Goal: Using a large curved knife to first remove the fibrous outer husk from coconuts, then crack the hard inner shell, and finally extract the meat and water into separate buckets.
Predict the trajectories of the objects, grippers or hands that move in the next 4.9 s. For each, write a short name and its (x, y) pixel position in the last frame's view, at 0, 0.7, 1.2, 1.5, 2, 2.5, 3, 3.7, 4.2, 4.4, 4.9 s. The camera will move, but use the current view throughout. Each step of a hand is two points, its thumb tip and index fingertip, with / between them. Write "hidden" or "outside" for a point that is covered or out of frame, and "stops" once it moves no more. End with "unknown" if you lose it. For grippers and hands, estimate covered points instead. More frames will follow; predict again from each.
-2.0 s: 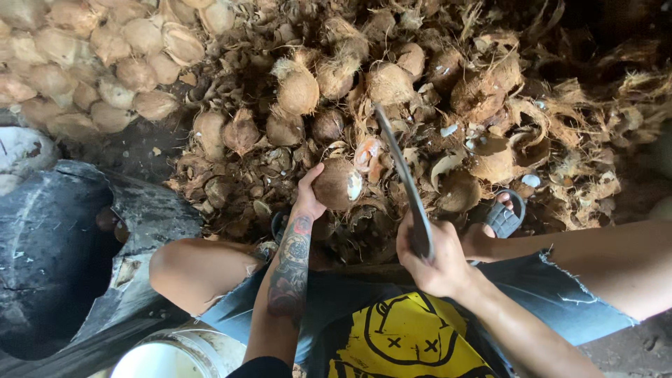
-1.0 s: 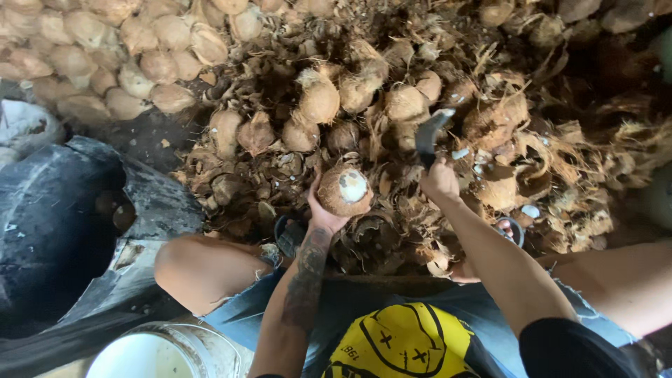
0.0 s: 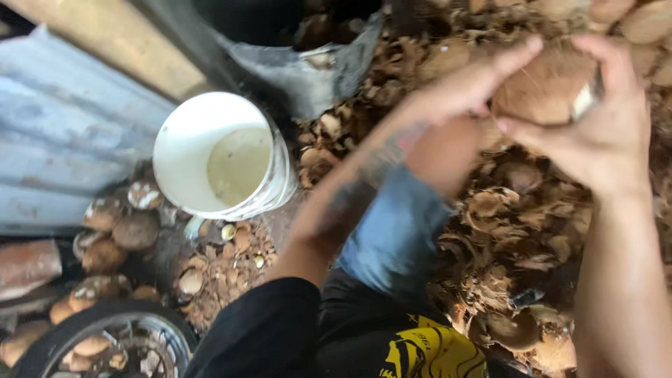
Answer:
large curved knife: (525, 298) (525, 298) (525, 298) (525, 298) (525, 298) (525, 298) (525, 298) (555, 299) (597, 345) (623, 341) (565, 349)
coconut with exposed white patch: (546, 84) (307, 127) (300, 144) (303, 151) (308, 144) (308, 144) hidden hidden hidden hidden hidden
dark brown coconut: (530, 180) (530, 180) (530, 180) (530, 180) (530, 180) (530, 180) (530, 180) (518, 183) (512, 180) (525, 172) (475, 223)
left hand: (537, 46)/(555, 84) (296, 38)/(284, 62) (286, 42)/(282, 60) (286, 43)/(280, 60) (283, 61)/(281, 66) (307, 9)/(305, 9) (548, 118)/(551, 117) (529, 196)/(497, 179) (535, 191)/(505, 171) (531, 140)/(532, 155) (488, 206)/(485, 203)
right hand: (505, 130)/(570, 44) (301, 150)/(303, 108) (301, 163)/(290, 134) (303, 178)/(297, 133) (361, 124)/(361, 116) (554, 113)/(559, 108) (548, 285)/(544, 297) (530, 301)/(520, 311) (553, 343)/(551, 343) (548, 329)/(554, 336) (497, 319)/(495, 323)

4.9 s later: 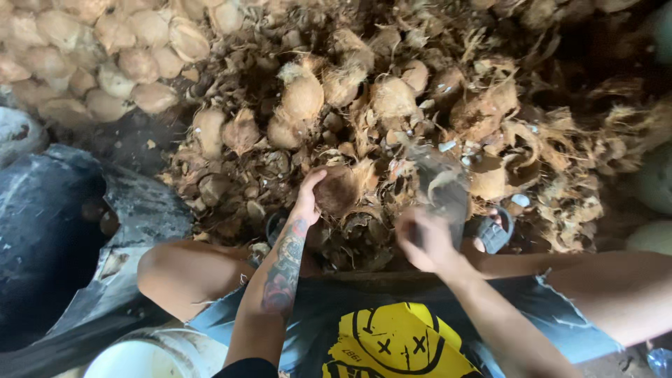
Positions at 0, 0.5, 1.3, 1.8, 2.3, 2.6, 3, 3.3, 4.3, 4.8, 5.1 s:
large curved knife: (443, 200) (476, 252) (424, 173) (501, 137) (669, 91) (648, 83) (442, 159) (375, 219) (370, 245) (383, 274) (370, 210)
dark brown coconut: (339, 189) (340, 189) (373, 227) (373, 219) (334, 191) (330, 174) (326, 176) (333, 183) (335, 190) (337, 193) (337, 187)
tuft of fibrous husk: hidden hidden (402, 196) (451, 184) (591, 135) hidden hidden hidden hidden hidden hidden
left hand: (325, 175)/(327, 171) (329, 177)/(333, 179) (391, 237)/(398, 198) (374, 224)/(381, 193) (315, 186)/(339, 180) (301, 173)/(338, 160) (298, 163)/(324, 155) (313, 173)/(327, 173) (314, 174)/(325, 179) (338, 198)/(323, 174) (326, 175)/(335, 180)
right hand: (399, 238)/(401, 241) (393, 247)/(395, 249) (387, 215)/(392, 204) (430, 190)/(438, 180) (584, 139)/(608, 126) (577, 148)/(587, 147) (424, 232)/(428, 234) (387, 261)/(389, 257) (379, 288)/(380, 268) (378, 291)/(376, 273) (379, 275)/(388, 281)

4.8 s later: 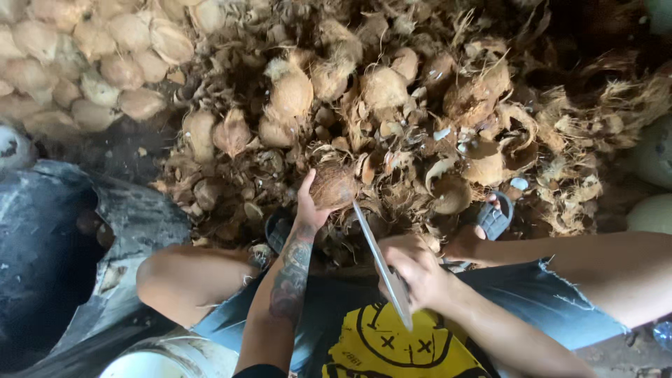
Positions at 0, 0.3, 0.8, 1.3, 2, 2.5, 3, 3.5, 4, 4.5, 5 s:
large curved knife: (384, 268) (367, 202) (368, 203) (453, 279) (412, 213) (394, 198) (382, 198) (364, 212) (431, 210) (405, 199) (385, 190)
left hand: (335, 191)/(318, 167) (321, 168)/(330, 172) (315, 169)/(326, 172) (312, 175)/(333, 177) (311, 170)/(323, 168) (312, 173)/(328, 171) (310, 172)/(326, 168) (306, 173)/(324, 164) (302, 167)/(322, 166) (308, 162)/(323, 166) (312, 162)/(329, 166)
right hand: (380, 283)/(377, 264) (381, 265)/(389, 270) (381, 257)/(383, 254) (404, 272)/(409, 297) (380, 249)/(380, 244) (386, 255)/(385, 255) (385, 249)/(387, 248) (374, 268)/(389, 271) (408, 265)/(411, 275) (401, 245)/(403, 248) (395, 246)/(399, 248)

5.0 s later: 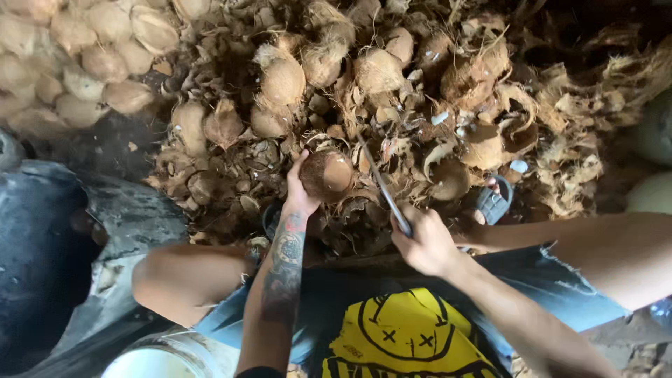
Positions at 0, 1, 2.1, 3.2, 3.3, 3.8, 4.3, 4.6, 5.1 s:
large curved knife: (382, 184) (382, 205) (387, 204) (366, 199) (383, 209) (367, 200) (386, 193) (376, 175) (376, 199)
dark brown coconut: (327, 175) (327, 179) (325, 173) (323, 174) (322, 170) (325, 174) (327, 177) (318, 164) (325, 171)
left hand: (307, 158)/(325, 161) (299, 159)/(320, 157) (295, 165)/(314, 161) (305, 167)/(317, 162) (298, 164)/(311, 159) (306, 164)/(320, 165) (308, 166)/(320, 167) (294, 155)/(309, 152) (303, 161)/(317, 156)
right hand: (394, 240)/(399, 242) (390, 244)/(399, 244) (384, 240)/(391, 245) (381, 246)/(382, 237) (386, 248)/(395, 253) (381, 248)/(392, 254) (383, 242)/(386, 247) (383, 231)/(394, 247) (381, 248)/(393, 269)

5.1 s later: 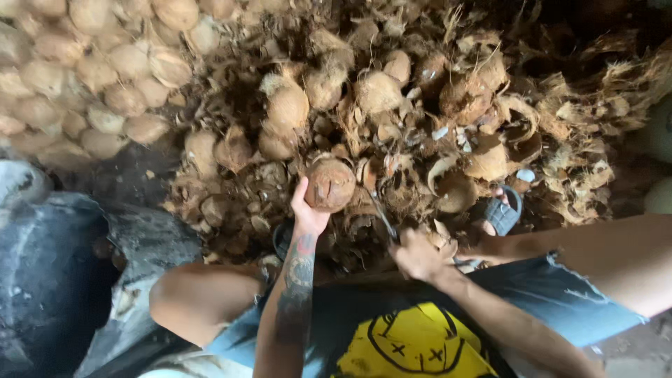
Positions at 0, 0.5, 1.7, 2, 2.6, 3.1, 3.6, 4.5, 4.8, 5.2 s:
large curved knife: (380, 210) (394, 221) (386, 216) (425, 187) (425, 194) (382, 189) (378, 218) (363, 211) (382, 193) (385, 211)
left hand: (308, 175)/(321, 170) (298, 173)/(315, 168) (297, 171)/(315, 168) (309, 176)/(329, 182) (302, 178)/(324, 181) (310, 177)/(323, 184) (303, 173)/(324, 178) (305, 178)/(324, 182) (301, 178)/(319, 179) (291, 174)/(312, 168)
right hand: (387, 259)/(399, 279) (384, 256)/(391, 258) (393, 255)/(403, 268) (389, 246)/(384, 252) (384, 250)/(387, 254) (389, 244)/(389, 245) (379, 252)/(393, 275) (379, 256)/(380, 238) (387, 250)/(391, 251) (388, 261)/(397, 265)

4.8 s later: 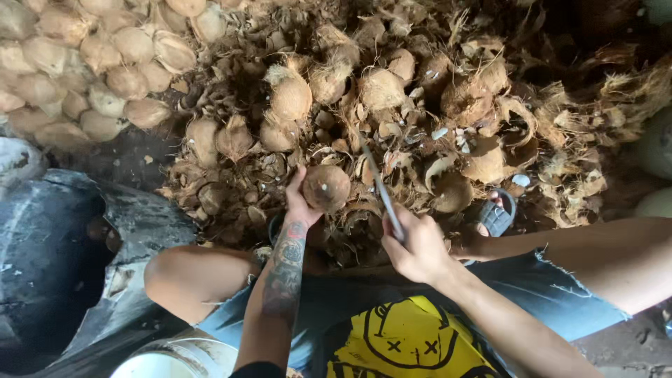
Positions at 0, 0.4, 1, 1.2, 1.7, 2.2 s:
large curved knife: (381, 187) (383, 205) (367, 209) (359, 211) (370, 185) (389, 213)
dark brown coconut: (326, 188) (321, 179) (327, 184) (327, 177) (313, 167) (320, 178)
left hand: (302, 170)/(319, 172) (292, 165)/(313, 160) (312, 173)/(319, 165) (307, 176)/(318, 166) (287, 165)/(303, 158) (295, 166)/(308, 164)
right hand: (384, 243)/(388, 243) (384, 255)/(392, 259) (385, 256)/(389, 255) (382, 270)/(386, 270) (385, 244)/(388, 238) (393, 248)/(396, 248)

